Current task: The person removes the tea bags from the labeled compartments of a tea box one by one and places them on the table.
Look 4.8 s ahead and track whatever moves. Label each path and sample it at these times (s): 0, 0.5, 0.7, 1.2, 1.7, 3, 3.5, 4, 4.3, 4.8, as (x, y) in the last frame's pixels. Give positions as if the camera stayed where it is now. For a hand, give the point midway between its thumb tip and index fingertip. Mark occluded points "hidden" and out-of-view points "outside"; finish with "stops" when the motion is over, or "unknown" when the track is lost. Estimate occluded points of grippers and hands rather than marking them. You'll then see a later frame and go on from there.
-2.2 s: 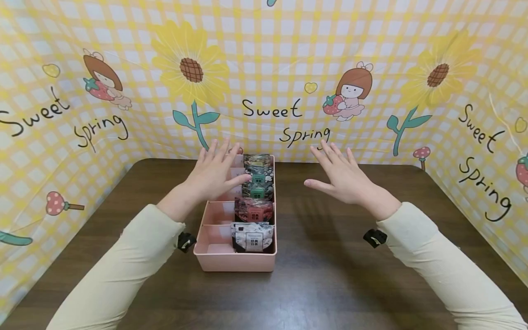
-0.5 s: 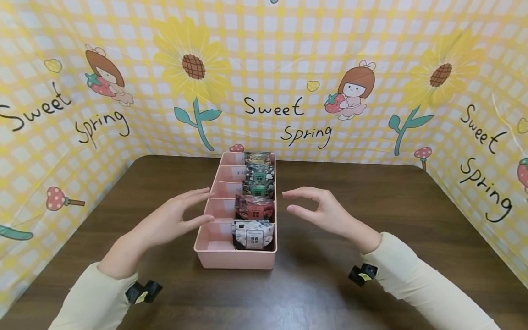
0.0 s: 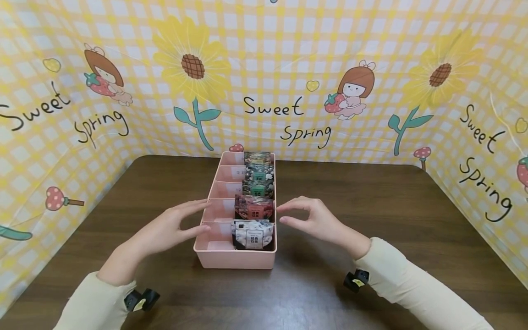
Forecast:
white and black tea bag: (252, 237) (252, 237) (252, 237) (252, 236) (252, 236) (259, 214) (268, 203) (277, 201) (286, 193) (296, 184)
right hand: (270, 214) (266, 219) (265, 220) (262, 222) (261, 221) (272, 200) (283, 188) (289, 186) (298, 180) (307, 171)

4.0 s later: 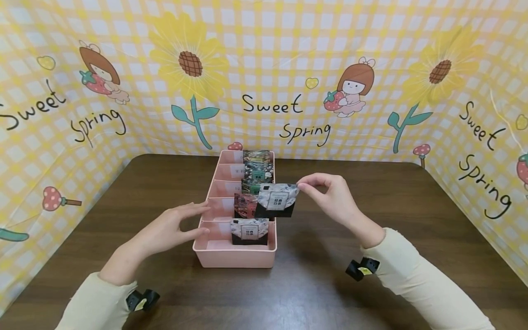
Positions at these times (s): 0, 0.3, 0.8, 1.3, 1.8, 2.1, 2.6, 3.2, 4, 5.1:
white and black tea bag: (276, 200) (285, 192) (295, 183) (300, 173) (300, 172) (297, 174) (297, 175) (295, 178) (296, 179) (291, 180)
right hand: (288, 185) (297, 179) (307, 169) (309, 161) (307, 160) (305, 162) (304, 164) (301, 166) (300, 167) (295, 169)

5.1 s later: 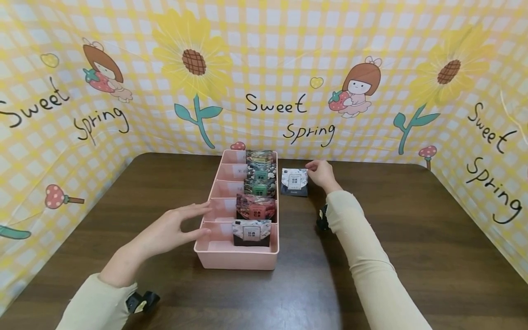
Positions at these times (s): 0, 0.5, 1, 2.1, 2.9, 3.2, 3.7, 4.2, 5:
white and black tea bag: (252, 233) (252, 233) (252, 233) (252, 233) (251, 233) (252, 236) (252, 229) (256, 222) (263, 208)
right hand: (298, 169) (297, 170) (295, 165) (271, 190) (259, 220) (258, 221) (262, 215) (266, 207) (277, 196)

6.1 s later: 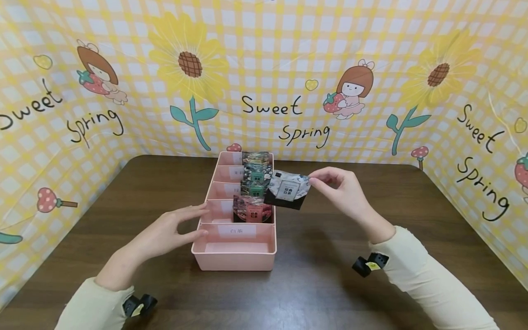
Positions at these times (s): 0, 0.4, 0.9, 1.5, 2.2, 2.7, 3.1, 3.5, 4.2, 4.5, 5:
white and black tea bag: (287, 191) (301, 186) (313, 183) (320, 181) (322, 180) (321, 181) stops
right hand: (300, 180) (312, 175) (322, 171) (327, 170) (327, 168) (324, 168) (324, 169) (323, 169) stops

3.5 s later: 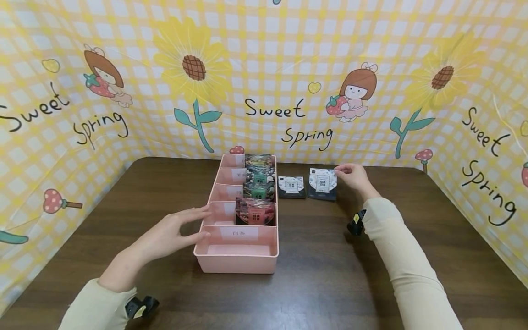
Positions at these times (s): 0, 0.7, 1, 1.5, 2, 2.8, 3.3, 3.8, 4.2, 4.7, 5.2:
right hand: (325, 171) (325, 172) (324, 172) (323, 174) (322, 175) (314, 170) (298, 170) (277, 188) (268, 199) (265, 202) (262, 204)

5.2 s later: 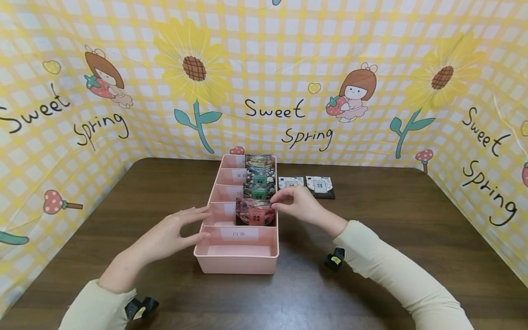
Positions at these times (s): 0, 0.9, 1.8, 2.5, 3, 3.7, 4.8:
red and black tea bag: (256, 214) (258, 211) (267, 193) (281, 193) (288, 194) (300, 196) (324, 191)
right hand: (263, 204) (266, 195) (279, 176) (291, 176) (298, 177) (310, 178) (333, 175)

